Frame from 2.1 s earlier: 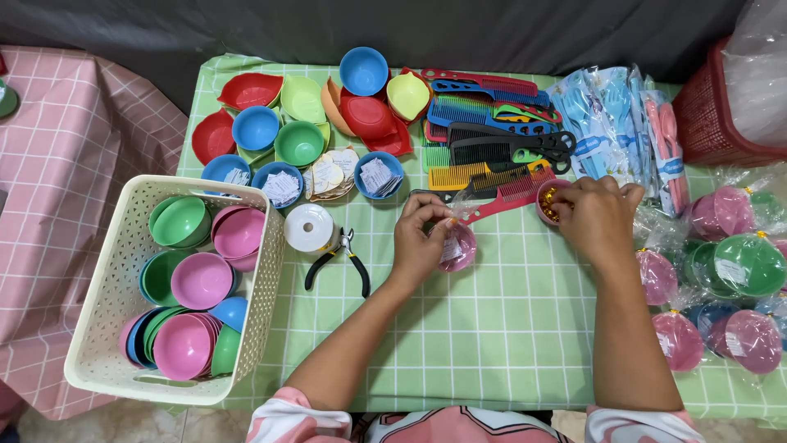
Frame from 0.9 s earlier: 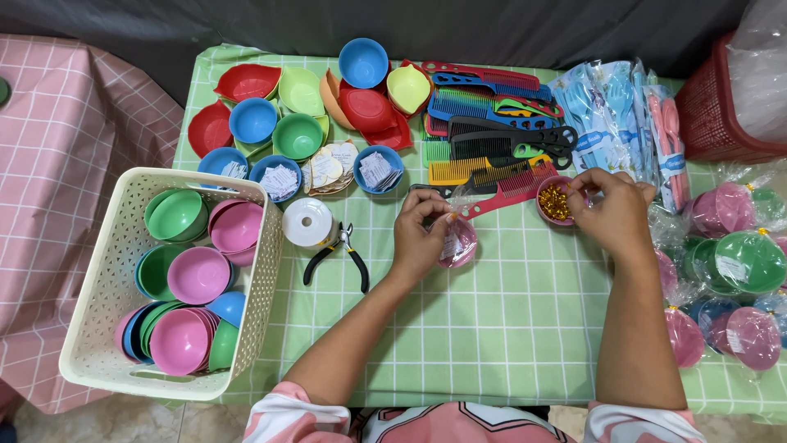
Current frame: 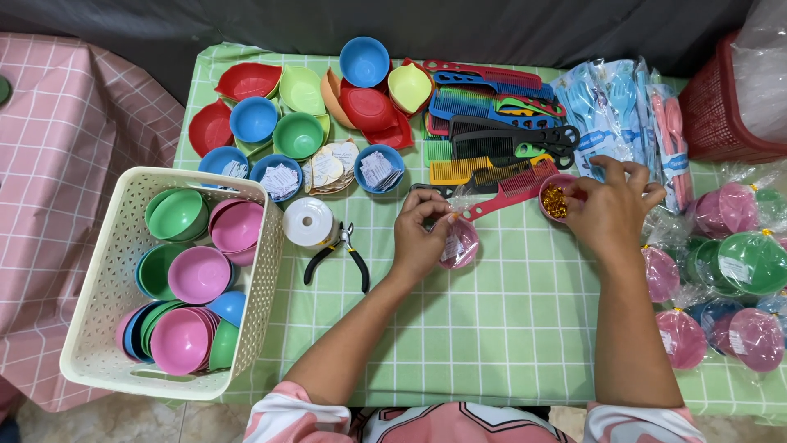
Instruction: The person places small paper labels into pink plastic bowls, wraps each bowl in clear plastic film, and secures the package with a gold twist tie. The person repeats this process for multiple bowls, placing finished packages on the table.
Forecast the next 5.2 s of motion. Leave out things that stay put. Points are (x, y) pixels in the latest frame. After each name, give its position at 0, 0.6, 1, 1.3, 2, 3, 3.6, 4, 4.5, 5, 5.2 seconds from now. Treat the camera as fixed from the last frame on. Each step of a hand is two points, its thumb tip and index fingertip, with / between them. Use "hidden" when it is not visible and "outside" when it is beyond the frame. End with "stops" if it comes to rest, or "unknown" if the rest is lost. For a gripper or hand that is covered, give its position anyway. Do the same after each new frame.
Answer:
gold twist tie: hidden hidden (562, 185) (467, 219) (468, 222) (468, 224) (463, 219) (458, 218) (465, 219) stops
right hand: (574, 202)/(569, 190) (584, 199)/(576, 194) (557, 190)/(558, 176) (473, 227)/(470, 219) (477, 216)/(483, 211) (474, 218)/(476, 210) (471, 219)/(473, 208) (467, 224)/(469, 211) (470, 216)/(470, 207) (474, 218)/(474, 209) (474, 219)/(471, 217)

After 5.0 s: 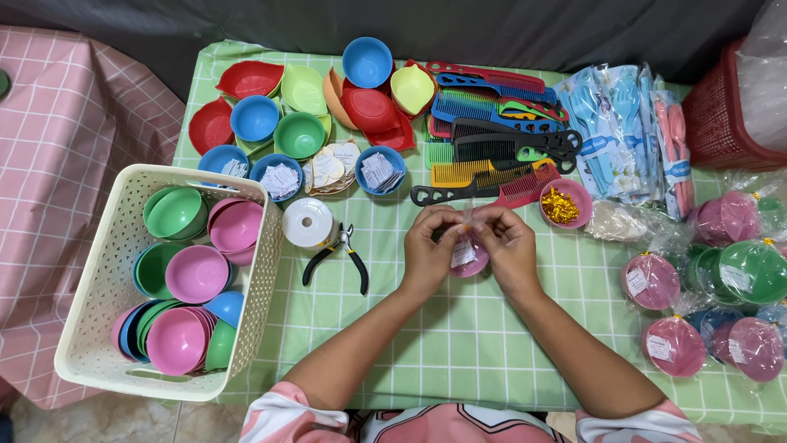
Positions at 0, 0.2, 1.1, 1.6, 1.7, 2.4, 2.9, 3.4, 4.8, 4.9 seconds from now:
right hand: (474, 221)/(475, 212) (475, 222)/(472, 220) (472, 225)/(471, 222) (468, 234)/(471, 224) (466, 235)/(470, 221) (465, 238)/(468, 217) (470, 233)/(472, 225) (469, 230)/(474, 219) stops

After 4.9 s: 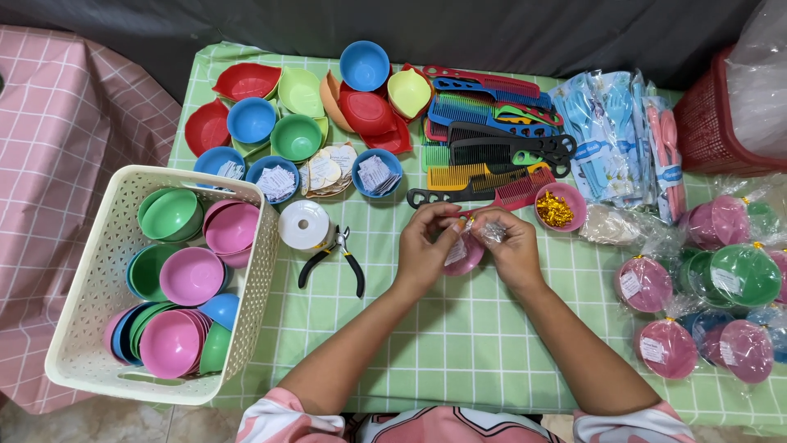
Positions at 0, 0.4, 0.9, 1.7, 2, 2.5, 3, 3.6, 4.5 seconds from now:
pink bowl wrapped in clear plastic: (462, 252) (462, 256) (465, 266) (474, 260) (477, 251) (477, 255) (485, 259) (484, 248) (471, 257)
gold twist tie: (467, 224) (467, 222) (462, 229) (469, 234) (475, 232) (480, 226) (482, 222) (485, 217) hidden
left hand: (459, 226)/(459, 210) (466, 232)/(466, 214) (457, 227)/(461, 227) (462, 234)/(464, 235) (469, 237)/(467, 229) (471, 234)/(476, 230) (480, 238)/(484, 237) (483, 246)/(486, 223) (470, 233)/(462, 222)
right hand: (468, 229)/(472, 227) (469, 230)/(473, 230) (463, 234)/(464, 231) (475, 231)/(469, 232) (476, 223)/(481, 213) (481, 222)/(491, 208) (482, 225)/(487, 215) (489, 215)/(496, 208) (472, 228)/(482, 195)

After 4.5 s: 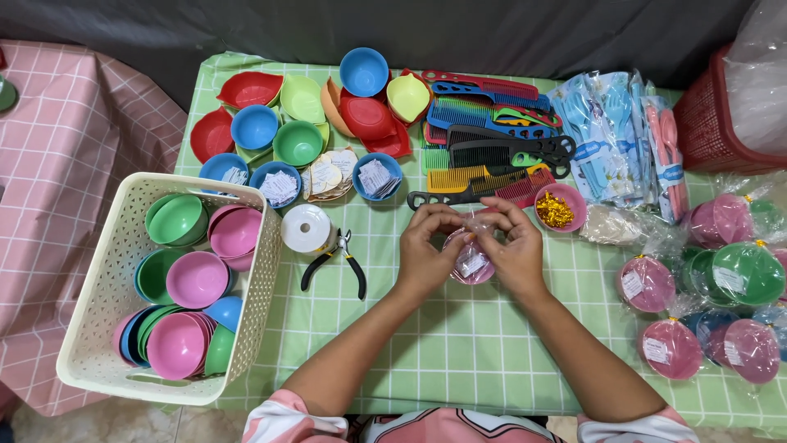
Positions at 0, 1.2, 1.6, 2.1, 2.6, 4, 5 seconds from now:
pink bowl wrapped in clear plastic: (471, 258) (450, 241) (452, 238) (729, 253) outside (786, 222) (786, 222)
left hand: (469, 235)/(462, 223) (436, 208)/(432, 212) (435, 207)/(432, 211) (455, 219)/(453, 209) (458, 223)/(459, 220) (456, 228)/(457, 224) (450, 220)/(450, 219)
right hand: (471, 229)/(482, 197) (462, 236)/(468, 210) (446, 263)/(449, 237) (673, 257)/(697, 244) outside outside outside/(770, 161)

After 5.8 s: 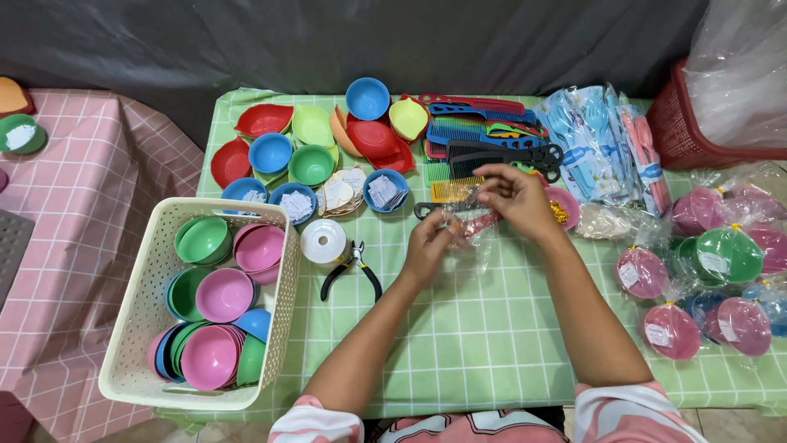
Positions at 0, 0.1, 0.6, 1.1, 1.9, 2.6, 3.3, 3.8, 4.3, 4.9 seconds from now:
clear plastic bag: (467, 240) (462, 254) (473, 267) (484, 261) (456, 267) (453, 267) (453, 267) (466, 274) (478, 278) (478, 274)
pink plastic bowl: (225, 295) (225, 295) (225, 295) (225, 295) (225, 295) (236, 282) (248, 268) (409, 229) (415, 240) (415, 240)
left hand: (455, 222)/(458, 223) (448, 215)/(447, 207) (455, 232)/(448, 215) (456, 239)/(458, 208) (391, 228)/(398, 206) (251, 279)/(255, 271) (237, 272)/(253, 252) (398, 249)/(413, 251) (390, 228)/(401, 219) (387, 194)/(388, 188)
right hand: (477, 202)/(476, 169) (468, 212)/(463, 184) (457, 208)/(461, 213) (462, 206)/(467, 214) (459, 211)/(458, 221) (457, 213)/(458, 222) (455, 215)/(457, 223) (457, 220)/(457, 231) (454, 225)/(455, 236) (453, 225)/(455, 235)

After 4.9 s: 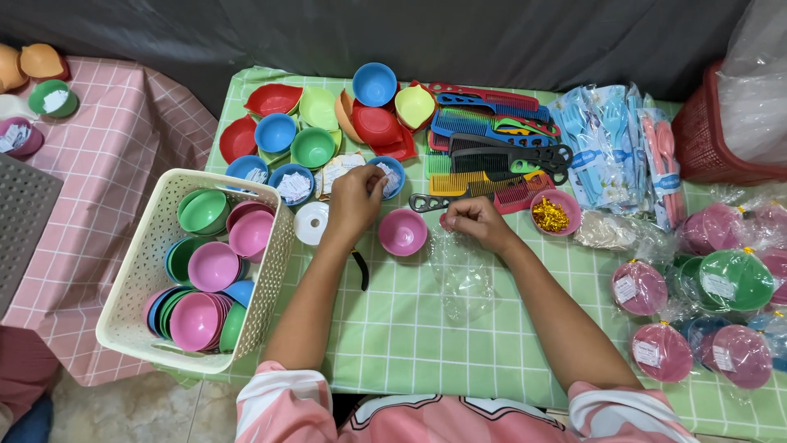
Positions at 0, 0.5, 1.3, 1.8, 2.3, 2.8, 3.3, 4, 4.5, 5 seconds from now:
clear plastic bag: (464, 273) (461, 275) (460, 274) (459, 275) (451, 269) (457, 281) (438, 282) (433, 303) (439, 298) (430, 290)
pink plastic bowl: (402, 233) (402, 233) (402, 233) (403, 236) (409, 220) (407, 217) (407, 217) (407, 222) (413, 219) (415, 220)
small white paper label: hidden (378, 174) (403, 233) (401, 233) (405, 221) (411, 223) (409, 223) (406, 224) (411, 221) (410, 218)
left hand: (382, 184)/(384, 179) (371, 179)/(378, 174) (394, 229)/(410, 207) (394, 273)/(414, 214) (415, 253)/(413, 198) (434, 230)/(444, 211) (425, 241)/(418, 245) (401, 267)/(401, 271) (402, 265)/(405, 268) (398, 246)/(405, 247)
right hand: (444, 221)/(445, 231) (443, 221)/(446, 232) (443, 222)/(447, 232) (445, 219)/(447, 230) (447, 217)/(440, 220) (456, 232)/(450, 233) (457, 227)/(446, 232) (438, 220)/(428, 214) (434, 212)/(428, 196) (433, 211)/(428, 198)

